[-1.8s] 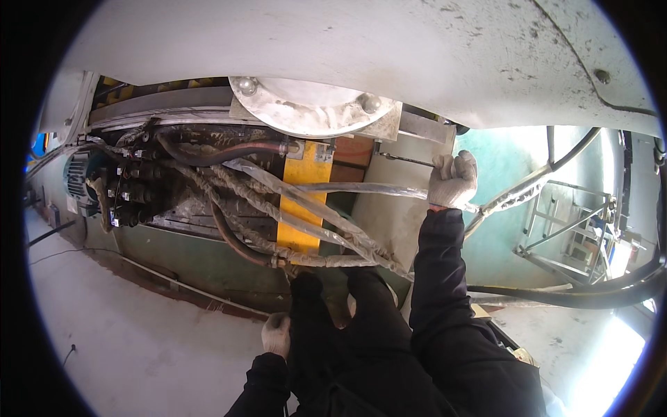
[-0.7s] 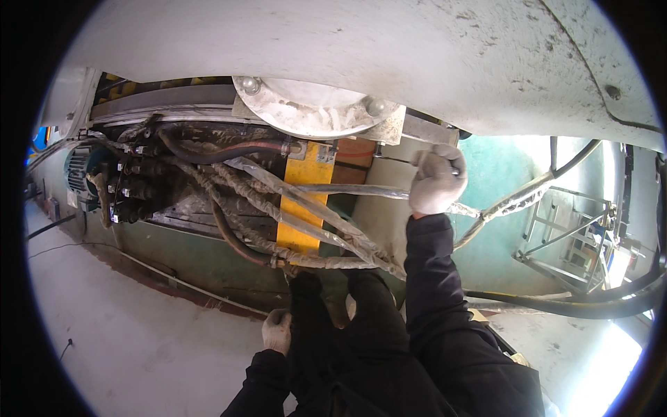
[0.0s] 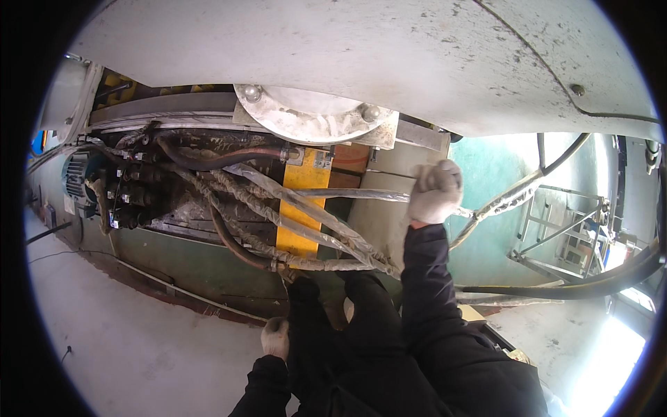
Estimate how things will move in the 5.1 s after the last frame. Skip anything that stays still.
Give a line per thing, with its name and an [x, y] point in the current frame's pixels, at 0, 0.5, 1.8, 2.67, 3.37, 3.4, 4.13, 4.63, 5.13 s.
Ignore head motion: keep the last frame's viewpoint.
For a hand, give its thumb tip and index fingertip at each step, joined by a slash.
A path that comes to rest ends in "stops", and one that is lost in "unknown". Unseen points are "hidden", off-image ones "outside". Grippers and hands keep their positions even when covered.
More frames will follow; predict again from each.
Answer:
slim combination wrench: [401, 176] [410, 165] [400, 175] [406, 166] [406, 168] [406, 168] [405, 169] [401, 168] [354, 166]
left hand: [284, 322]/[284, 319] [287, 318]/[287, 315] [285, 322]/[284, 319] [289, 319]/[288, 317] [291, 317]/[290, 315] [291, 317]/[291, 315] [291, 316]/[290, 313] [293, 317]/[291, 314] [291, 297]/[284, 290]
right hand: [439, 167]/[446, 166] [449, 160]/[454, 159] [437, 168]/[440, 163] [453, 167]/[456, 180] [446, 170]/[448, 179] [446, 170]/[448, 179] [446, 168]/[448, 176] [446, 165]/[445, 164] [313, 173]/[312, 168]

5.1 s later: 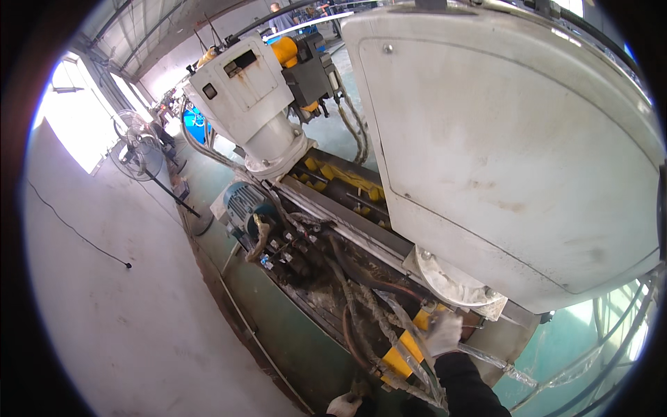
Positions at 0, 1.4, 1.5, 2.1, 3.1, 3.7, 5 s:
slim combination wrench: [466, 326] [599, 62] [593, 64] [627, 74] stops
left hand: [363, 400]/[359, 394] [346, 404]/[346, 400] [343, 406]/[342, 401] outside [560, 388]/[558, 385] [504, 351]/[498, 344] [504, 317]/[502, 315]
right hand: [437, 321]/[438, 318] [636, 94]/[636, 98] [628, 92]/[627, 96] unknown

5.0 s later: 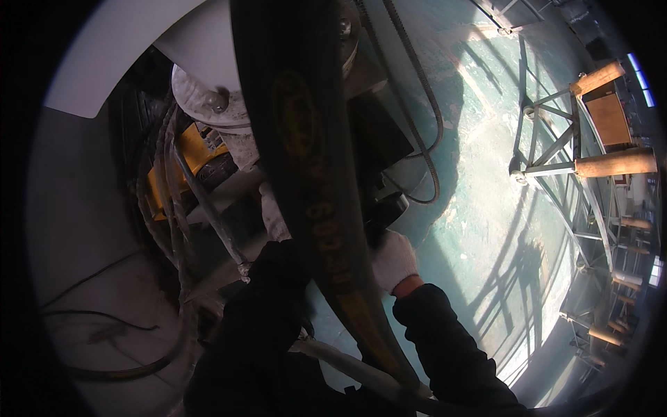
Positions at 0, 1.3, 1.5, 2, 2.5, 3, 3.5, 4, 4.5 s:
left hand: [300, 191]/[300, 186] [218, 314]/[212, 303] [295, 382]/[290, 374] [441, 330]/[440, 326] [506, 259]/[499, 259] [608, 51]/[608, 43] unknown
right hand: [366, 243]/[371, 242] [389, 373]/[389, 370] [403, 367]/[402, 364] [450, 351]/[451, 346] [563, 280]/[559, 275] [597, 121]/[594, 115] unknown

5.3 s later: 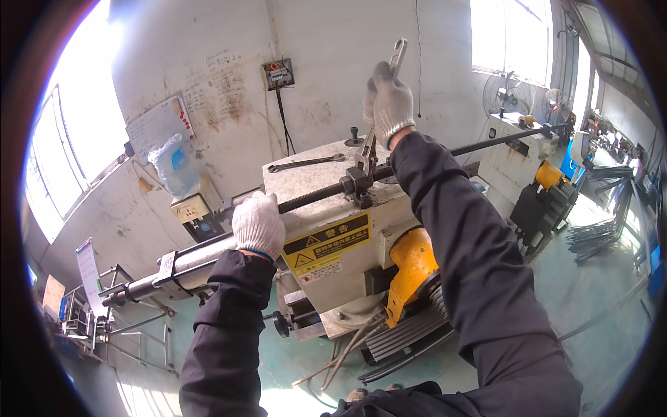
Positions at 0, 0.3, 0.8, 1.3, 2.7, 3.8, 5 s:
large adjustable wrench: [382, 106] [379, 117] [398, 174] [425, 168] [340, 127] [323, 175] [323, 175]
dark hex nut: [369, 176] [368, 175] [367, 186] [359, 188] [341, 185] [348, 187] [348, 187]
left hand: [271, 214]/[269, 209] [272, 213]/[269, 207] [270, 211]/[270, 205] [271, 211]/[272, 205] [278, 216]/[275, 211] [276, 215]/[275, 208] [257, 379]/[258, 372]
right hand: [383, 60]/[378, 86] [382, 40]/[378, 68] [408, 119]/[398, 147] [547, 159]/[497, 185] [348, 36]/[340, 58] [336, 149]/[338, 132] [350, 150]/[344, 129]

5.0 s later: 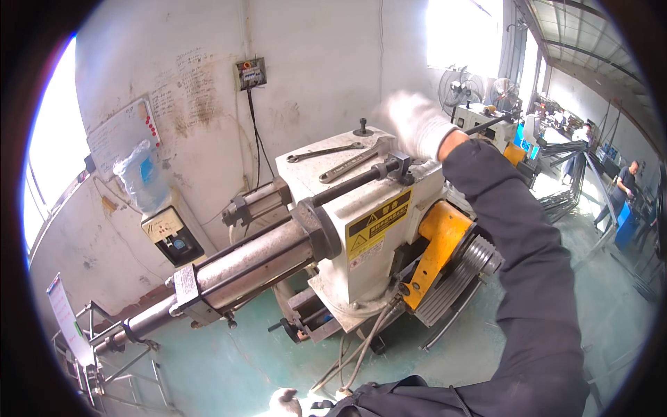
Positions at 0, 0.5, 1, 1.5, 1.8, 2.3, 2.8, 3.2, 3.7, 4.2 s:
left hand: [292, 394]/[290, 386] [286, 387]/[288, 381] [262, 363]/[267, 361] [275, 343]/[277, 342] [287, 320]/[285, 315] [298, 301]/[290, 288] stops
right hand: [389, 135]/[382, 116] [392, 144]/[387, 122] [451, 142]/[464, 139] [318, 377]/[318, 380] [276, 365]/[281, 366] [265, 316]/[267, 317] [276, 327]/[274, 325] [283, 327]/[281, 325] [276, 328]/[276, 327] [280, 331]/[277, 328]

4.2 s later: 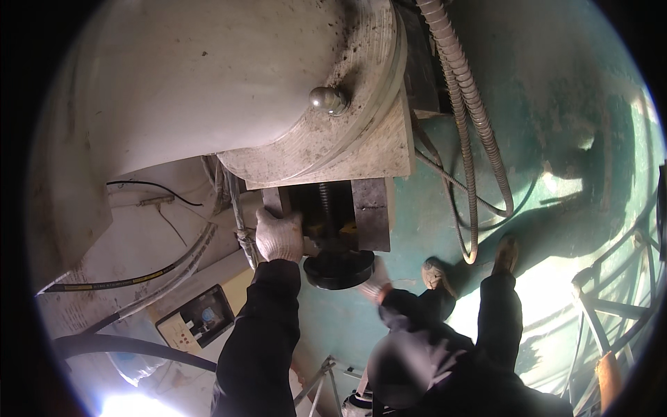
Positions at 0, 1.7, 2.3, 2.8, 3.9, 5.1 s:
left hand: [295, 217]/[272, 215] [545, 367]/[541, 336] unknown
right hand: [338, 278]/[331, 274] [641, 239]/[636, 228] unknown

